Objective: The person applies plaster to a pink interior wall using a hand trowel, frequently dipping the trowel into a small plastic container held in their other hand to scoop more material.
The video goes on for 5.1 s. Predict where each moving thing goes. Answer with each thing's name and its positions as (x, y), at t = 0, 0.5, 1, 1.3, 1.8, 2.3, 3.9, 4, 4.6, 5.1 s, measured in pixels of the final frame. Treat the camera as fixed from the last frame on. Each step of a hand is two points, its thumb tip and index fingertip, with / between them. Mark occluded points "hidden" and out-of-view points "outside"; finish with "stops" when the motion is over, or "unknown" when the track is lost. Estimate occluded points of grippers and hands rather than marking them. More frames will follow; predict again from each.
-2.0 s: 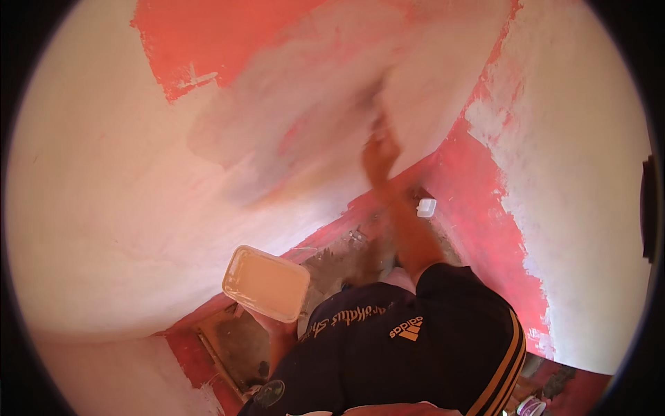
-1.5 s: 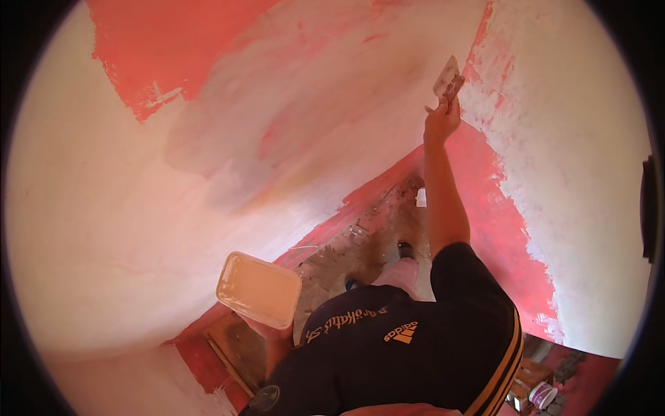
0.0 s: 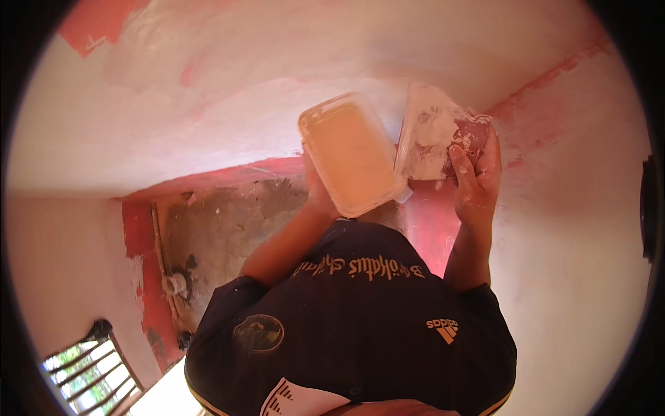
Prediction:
rectangular plastic tub of plaster: (351, 154) (332, 174) (330, 182) (331, 179) (343, 180) (336, 194) (314, 144) (308, 143) (253, 127) (257, 137)
plaster scraper with dark red grip: (439, 135) (354, 153) (333, 166) (338, 166) (346, 175) (368, 164) (407, 108) (390, 108) (301, 96) (464, 47)
left hand: (306, 140)/(352, 124) (298, 158)/(340, 143) (290, 167)/(337, 152) (289, 165)/(338, 150) (294, 169)/(349, 149) (290, 175)/(344, 152) (275, 112)/(327, 100) (267, 111)/(319, 99) (238, 102)/(277, 88) (248, 132)/(281, 95)
right hand: (461, 145)/(467, 112) (363, 152)/(367, 109) (335, 170)/(336, 136) (337, 171)/(340, 139) (351, 175)/(345, 137) (385, 163)/(385, 129) (403, 137)/(418, 105) (398, 133)/(414, 101) (319, 99)/(322, 76) (525, 62)/(515, 42)

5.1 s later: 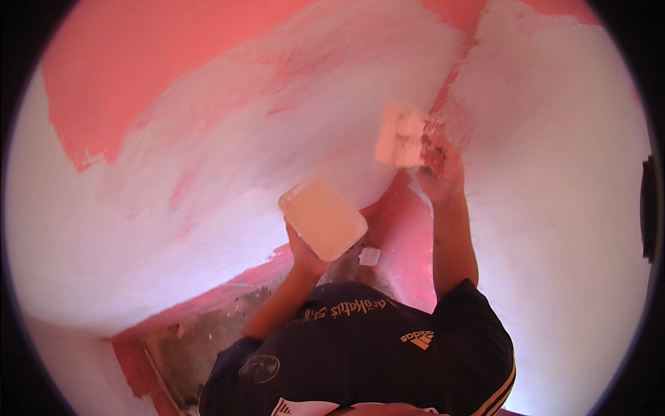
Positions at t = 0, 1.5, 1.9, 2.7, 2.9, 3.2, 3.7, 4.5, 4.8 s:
rectangular plastic tub of plaster: (323, 217) (417, 177) (433, 181) (446, 198) (438, 203) (435, 206) (393, 213) (201, 279) (181, 278)
plaster scraper with dark red grip: (408, 137) (527, 24) (525, 26) (503, 46) (515, 51) (496, 53) (431, 39) (434, 44) (168, 139)
left hand: (326, 213)/(323, 191) (403, 170)/(406, 159) (438, 178)/(422, 165) (441, 197)/(434, 183) (421, 206)/(429, 188) (419, 207)/(425, 189) (372, 215)/(381, 196) (182, 276)/(191, 261) (165, 276)/(174, 262)
right hand: (435, 131)/(428, 123) (516, 25)/(515, 25) (516, 32)/(516, 32) (506, 59)/(505, 60) (505, 53)/(506, 50) (499, 68)/(497, 67) (445, 65)/(443, 63) (421, 51)/(418, 57) (203, 146)/(193, 134)

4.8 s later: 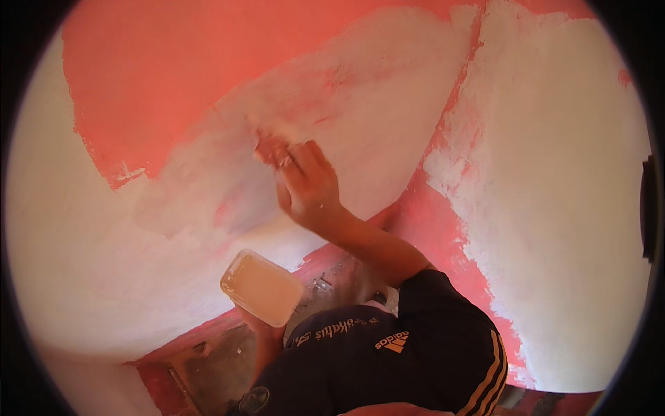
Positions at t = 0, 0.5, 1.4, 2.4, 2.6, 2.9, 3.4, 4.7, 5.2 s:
rectangular plastic tub of plaster: (262, 288) (225, 301) (210, 323) (310, 265) (360, 229) (390, 211) (419, 203) (229, 315) (194, 334)
plaster scraper with dark red grip: (269, 144) (287, 96) (347, 97) (401, 73) (389, 95) (500, 64) (496, 68) (208, 198) (204, 185)
left hand: (243, 289)/(252, 273) (203, 301)/(215, 285) (191, 333)/(198, 312) (286, 279)/(299, 256) (343, 242)/(350, 219) (378, 222)/(385, 205) (407, 212)/(408, 195) (209, 327)/(217, 307) (175, 340)/(182, 327)
right hand: (309, 151)/(302, 139) (295, 127)/(294, 123) (349, 106)/(343, 105) (410, 92)/(409, 88) (410, 112)/(412, 110) (496, 67)/(495, 65) (493, 74)/(492, 77) (228, 204)/(217, 189) (207, 215)/(203, 198)

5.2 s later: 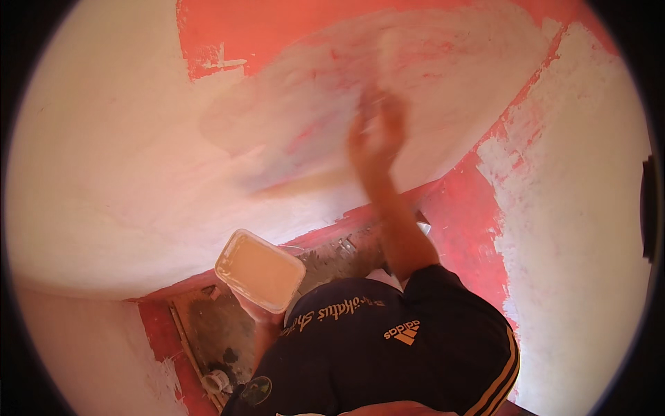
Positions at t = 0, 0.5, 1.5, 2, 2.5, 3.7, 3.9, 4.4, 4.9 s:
rectangular plastic tub of plaster: (260, 270) (245, 280) (271, 283) (298, 267) (450, 248) (491, 238) (497, 236) (524, 218) (546, 210)
plaster scraper with dark red grip: (376, 78) (463, 60) (294, 173) (334, 222) (472, 230) (506, 210) (516, 199) (542, 191) (557, 197)
left hand: (231, 278)/(245, 261) (220, 287)/(233, 271) (241, 297)/(256, 270) (261, 275)/(283, 249) (430, 255)/(439, 229) (474, 245)/(484, 225) (481, 243)/(491, 223) (511, 222)/(519, 203) (552, 206)/(544, 192)
right hand: (364, 112)/(371, 91) (440, 86)/(439, 82) (326, 200)/(320, 198) (358, 233)/(356, 203) (481, 230)/(476, 209) (520, 209)/(513, 188) (527, 206)/(523, 190) (548, 199)/(547, 187) (566, 191)/(560, 185)

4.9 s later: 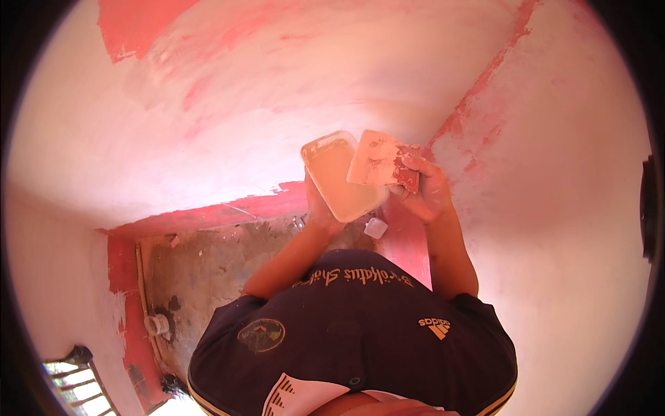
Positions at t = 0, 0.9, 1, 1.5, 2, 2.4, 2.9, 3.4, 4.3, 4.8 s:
rectangular plastic tub of plaster: (343, 176) (332, 175) (336, 175) (323, 182) (221, 178) (145, 191) (101, 201) (105, 195) (195, 139) (269, 122)
plaster scraper with dark red grip: (384, 162) outside outside hidden hidden outside (90, 22) outside outside outside
left hand: (350, 169)/(348, 149) (304, 164)/(324, 151) (310, 164)/(330, 149) (287, 174)/(317, 155) (189, 172)/(215, 150) (128, 191)/(141, 175) (89, 203)/(99, 189) (96, 193)/(105, 182) (174, 140)/(194, 126) (244, 119)/(267, 108)
right hand: (409, 154)/(400, 144) outside outside unknown

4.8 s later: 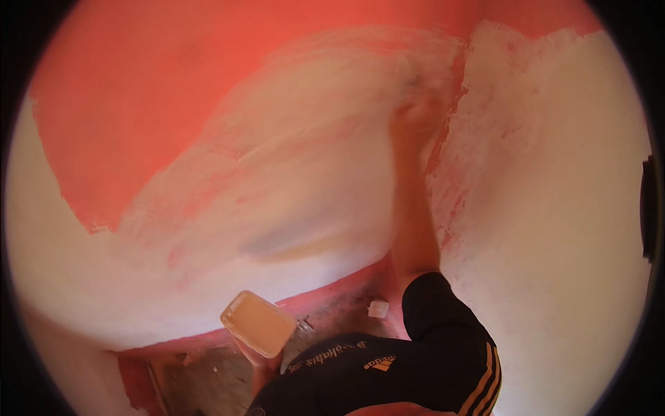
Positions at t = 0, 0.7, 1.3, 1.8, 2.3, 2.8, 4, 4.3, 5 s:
rectangular plastic tub of plaster: (259, 323) (304, 306) (264, 322) (192, 338) (157, 342) (178, 333) (276, 308) (293, 307) (288, 321)
plaster scraper with dark red grip: (424, 88) (385, 93) (303, 128) (299, 139) (189, 237) (375, 121) (437, 139) (403, 135) (346, 176)
left hand: (237, 325)/(252, 310) (281, 311)/(296, 295) (243, 323)/(254, 309) (176, 339)/(186, 328) (145, 343)/(152, 334) (161, 332)/(172, 322) (255, 311)/(268, 297) (273, 313)/(284, 299) (263, 324)/(276, 310)
right hand: (406, 94)/(418, 77) (407, 105)/(416, 89) (307, 153)/(312, 123) (287, 170)/(292, 156) (190, 254)/(191, 245) (362, 141)/(369, 135) (417, 145)/(416, 143) (398, 151)/(401, 129) (342, 191)/(350, 173)

